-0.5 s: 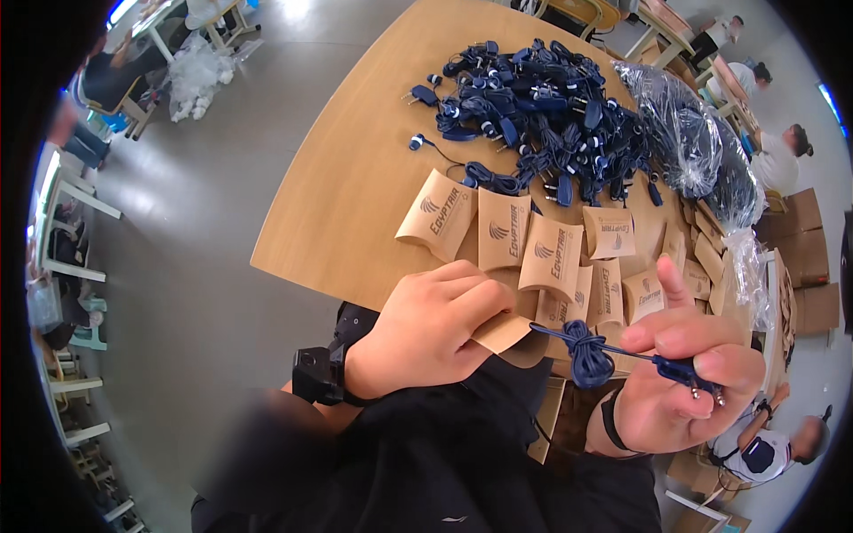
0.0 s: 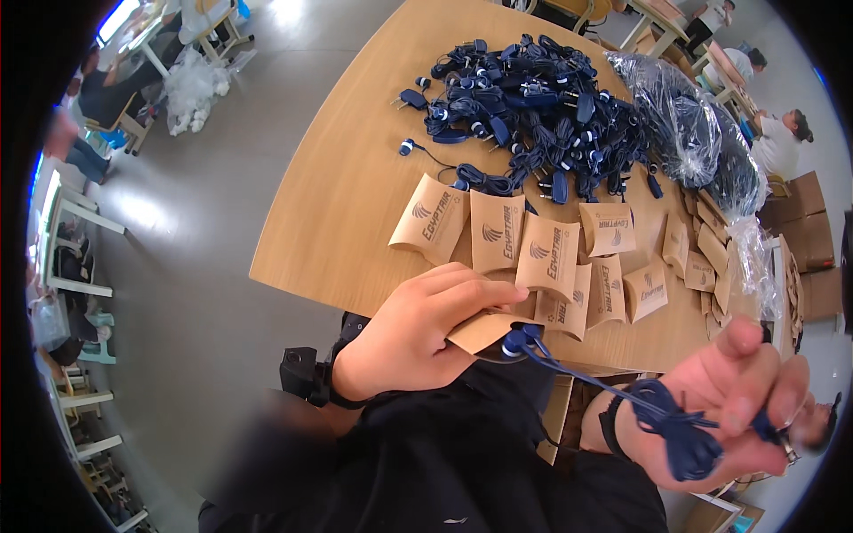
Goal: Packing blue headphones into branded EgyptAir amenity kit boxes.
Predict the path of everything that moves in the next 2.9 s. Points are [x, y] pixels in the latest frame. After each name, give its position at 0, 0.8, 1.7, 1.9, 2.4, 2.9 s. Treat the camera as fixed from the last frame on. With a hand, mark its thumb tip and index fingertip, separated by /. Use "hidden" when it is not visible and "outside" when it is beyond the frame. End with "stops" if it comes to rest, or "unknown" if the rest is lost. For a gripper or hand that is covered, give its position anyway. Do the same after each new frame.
brown EgyptAir pillow box: [490, 330] [439, 333] [441, 347] [457, 356] [456, 339] [490, 344]
coiled blue earphones: [666, 424] [550, 355] [525, 331] [530, 336] [605, 341] [608, 404]
left hand: [487, 336]/[511, 296] [488, 413]/[506, 272] [488, 361]/[485, 323] [494, 369]/[494, 337] [475, 357]/[492, 301] [489, 352]/[497, 309]
right hand: [767, 481]/[794, 421] [615, 376]/[635, 325] [508, 366]/[525, 282] [507, 375]/[511, 304] [620, 384]/[661, 338] [624, 486]/[667, 415]

